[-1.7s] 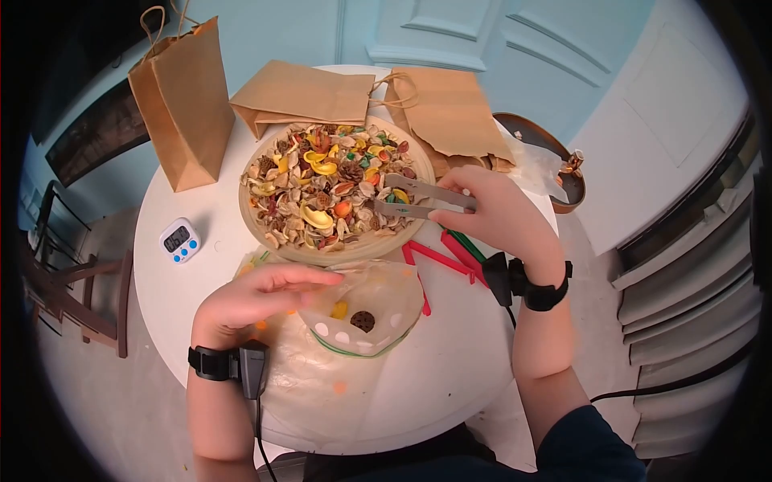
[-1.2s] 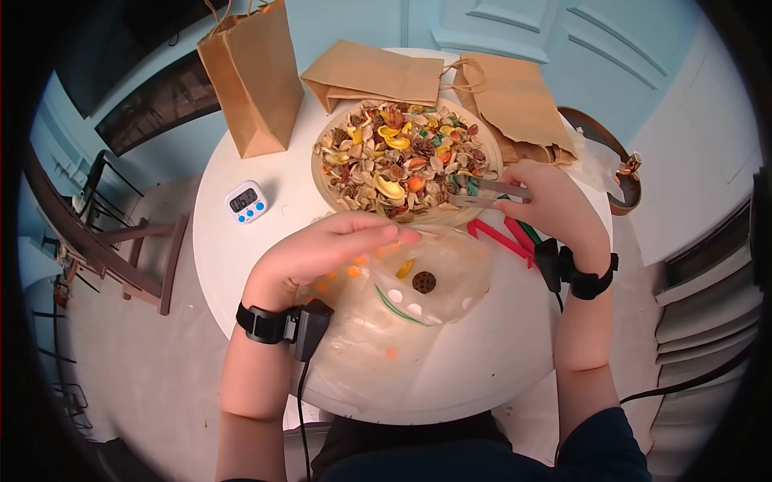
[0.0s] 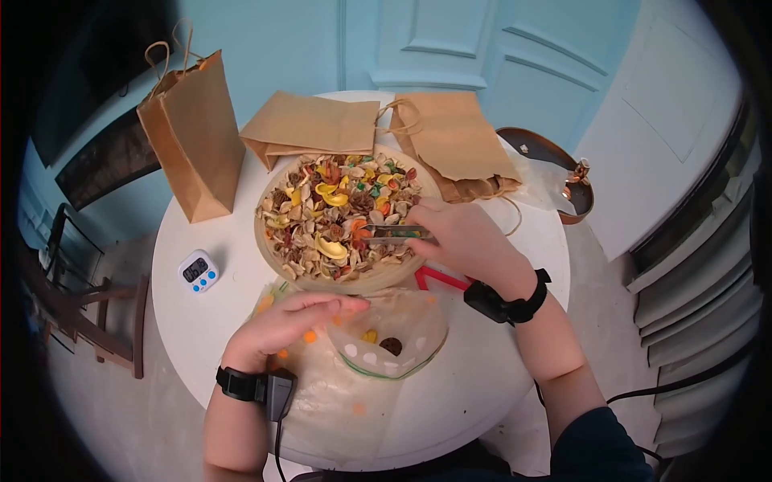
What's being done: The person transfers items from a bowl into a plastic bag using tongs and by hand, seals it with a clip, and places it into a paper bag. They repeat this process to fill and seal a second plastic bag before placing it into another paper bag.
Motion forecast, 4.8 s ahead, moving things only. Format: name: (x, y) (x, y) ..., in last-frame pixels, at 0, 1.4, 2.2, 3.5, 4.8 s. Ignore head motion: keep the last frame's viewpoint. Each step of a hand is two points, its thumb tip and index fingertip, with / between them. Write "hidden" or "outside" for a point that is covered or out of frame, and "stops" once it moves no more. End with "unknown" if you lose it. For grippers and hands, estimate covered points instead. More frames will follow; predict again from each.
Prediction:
metal tongs: (401, 233) (422, 236) (451, 238) (449, 219) (450, 218)
right hand: (415, 244)/(418, 224) (443, 250)/(447, 231) (469, 250)/(468, 230) (466, 233)/(469, 214) (468, 233)/(471, 212)

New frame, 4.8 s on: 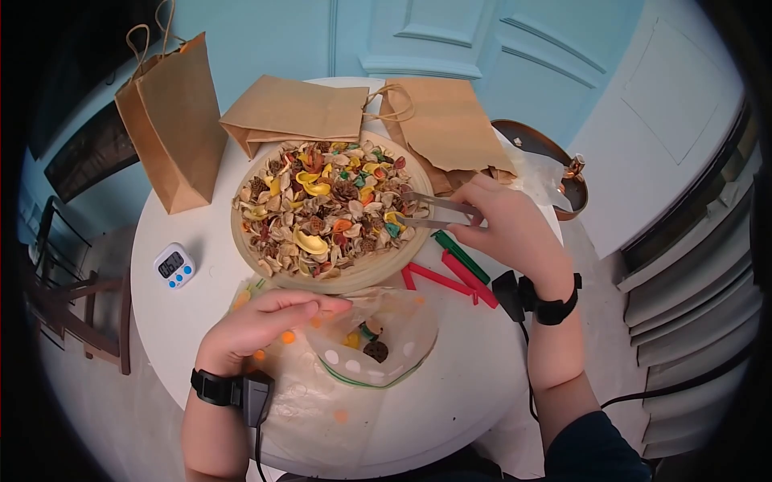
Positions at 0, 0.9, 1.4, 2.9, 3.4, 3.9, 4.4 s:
metal tongs: (442, 212) (438, 258) (450, 217) (461, 212) (462, 220) (457, 219) (426, 240)
right hand: (461, 229)/(465, 206) (454, 280)/(448, 256) (465, 228)/(470, 215) (480, 221)/(484, 211) (481, 229)/(485, 219) (474, 229)/(481, 218) (448, 273)/(442, 243)

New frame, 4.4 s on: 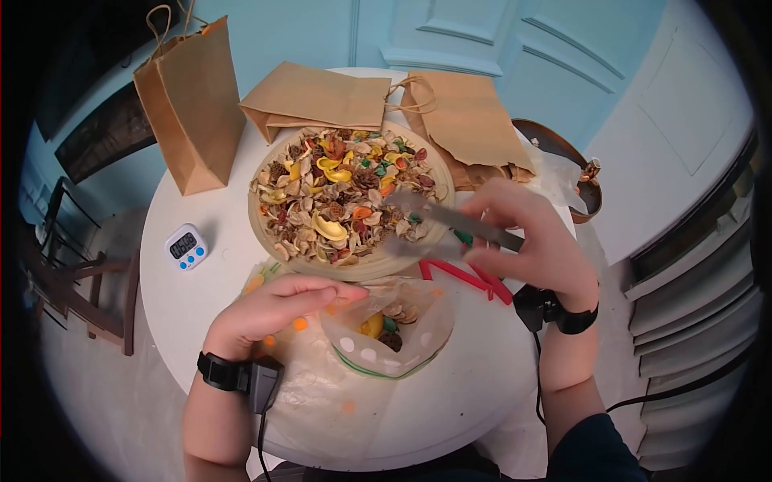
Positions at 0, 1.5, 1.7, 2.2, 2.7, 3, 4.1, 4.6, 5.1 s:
metal tongs: (449, 229) (233, 178) (263, 191) (327, 250) (333, 226) (283, 231) (308, 200) (332, 211) (349, 305)
left hand: (337, 294)/(360, 294) (206, 216)/(244, 211) (251, 226)/(262, 211) (308, 284)/(302, 245) (313, 279)/(309, 240) (260, 256)/(251, 233) (274, 230)/(281, 200) (297, 215)/(308, 193) (315, 323)/(314, 281)
right hand: (469, 264)/(465, 233) (473, 186)/(487, 128) (470, 177)/(467, 139) (420, 272)/(409, 198) (450, 223)/(443, 156) (488, 158)/(470, 143) (490, 157)/(471, 155) stops

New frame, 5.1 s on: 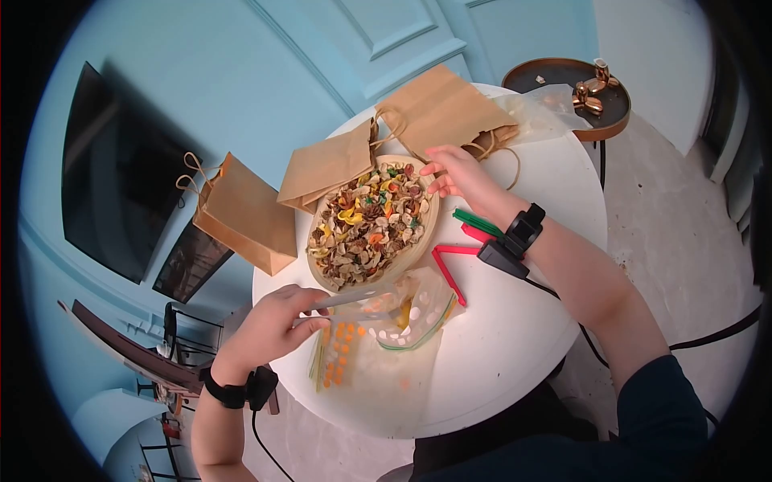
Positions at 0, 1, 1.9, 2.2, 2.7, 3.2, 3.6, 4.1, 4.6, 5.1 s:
metal tongs: (347, 305) (318, 247) (337, 235) (324, 253) (336, 306) (342, 247) (350, 243) (338, 305) (336, 244) (319, 254)
left hand: (325, 320)/(322, 297) (296, 265)/(288, 255) (314, 248)/(309, 239) (294, 273)/(287, 259) (306, 321)/(299, 303) (318, 264)/(312, 250) (326, 256)/(322, 246) (313, 325)/(306, 304) (316, 260)/(311, 251) (296, 272)/(290, 262)

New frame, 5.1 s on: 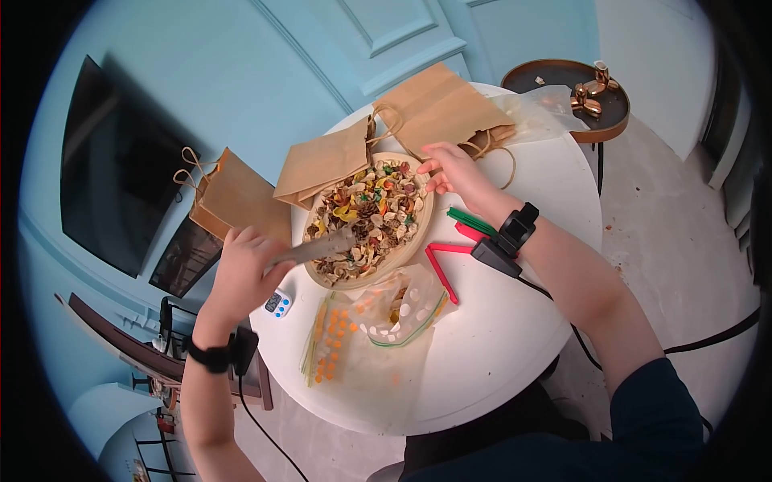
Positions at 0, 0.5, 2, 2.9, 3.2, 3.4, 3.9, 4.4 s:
metal tongs: (312, 249) (294, 244) (299, 243) (328, 322) (300, 276) (300, 239) (324, 220) (320, 286)
left hand: (290, 267)/(283, 257) (275, 266)/(268, 252) (276, 260)/(272, 249) (301, 341)/(298, 322) (282, 299)/(276, 282) (277, 256)/(273, 245) (306, 232)/(298, 228) (296, 307)/(292, 290)

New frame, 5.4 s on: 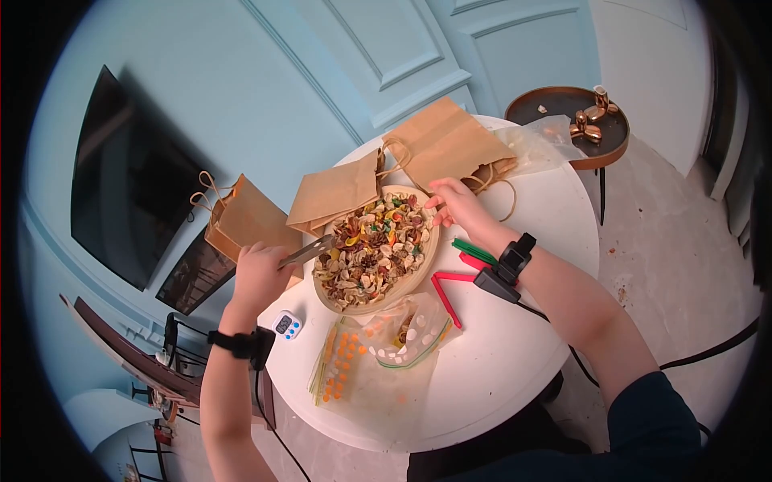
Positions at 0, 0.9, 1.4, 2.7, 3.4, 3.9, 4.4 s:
metal tongs: (305, 253) (320, 276) (318, 275) (337, 266) (316, 286) (332, 263) (345, 351)
left hand: (293, 269)/(285, 264) (308, 290)/(296, 288) (301, 289)/(293, 289) (319, 280)/(312, 273) (306, 307)/(298, 294) (318, 278)/(309, 276) (324, 367)/(321, 353)

